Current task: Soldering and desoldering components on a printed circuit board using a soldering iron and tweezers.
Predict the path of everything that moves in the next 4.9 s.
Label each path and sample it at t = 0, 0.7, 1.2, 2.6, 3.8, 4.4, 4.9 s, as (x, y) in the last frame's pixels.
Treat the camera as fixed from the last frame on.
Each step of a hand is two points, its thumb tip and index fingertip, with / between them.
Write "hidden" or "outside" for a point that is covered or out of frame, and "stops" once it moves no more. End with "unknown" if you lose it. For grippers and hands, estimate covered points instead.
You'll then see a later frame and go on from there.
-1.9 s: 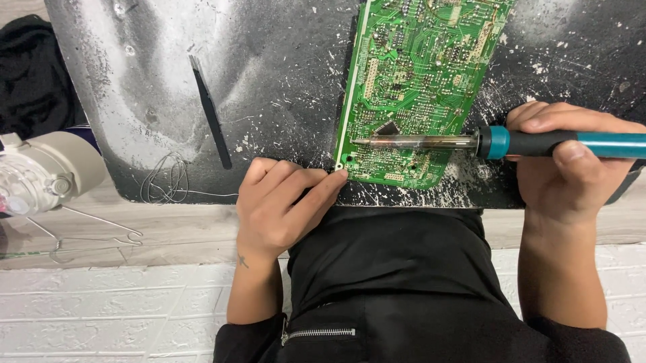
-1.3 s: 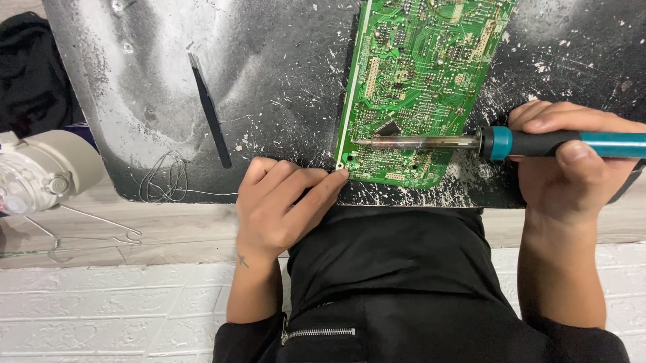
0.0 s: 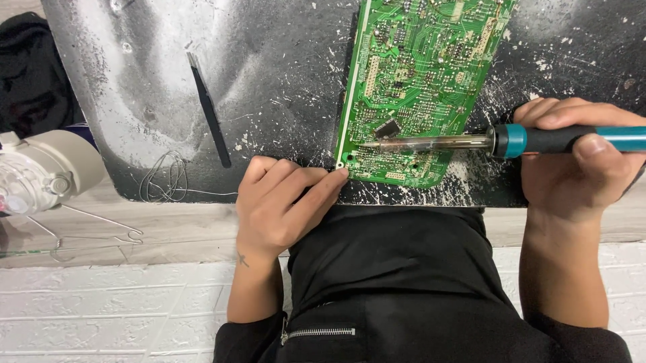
teal soldering iron: (530, 140) (538, 148) (515, 201) (497, 205) (498, 207) (589, 136) (504, 57)
green printed circuit board: (422, 79) (422, 78) (427, 73) (434, 73) (430, 73) (424, 76) (424, 73)
left hand: (343, 170)/(344, 170) (343, 170)/(341, 170) (348, 171)/(348, 170) (355, 175)/(355, 167) (346, 171)/(352, 168) (331, 175)/(339, 173) (286, 171)/(305, 168)
right hand: (580, 143)/(541, 127) (585, 156)/(551, 133) (558, 231)/(542, 202) (536, 231)/(521, 204) (538, 233)/(523, 206) outside/(619, 123) (559, 3)/(513, 18)

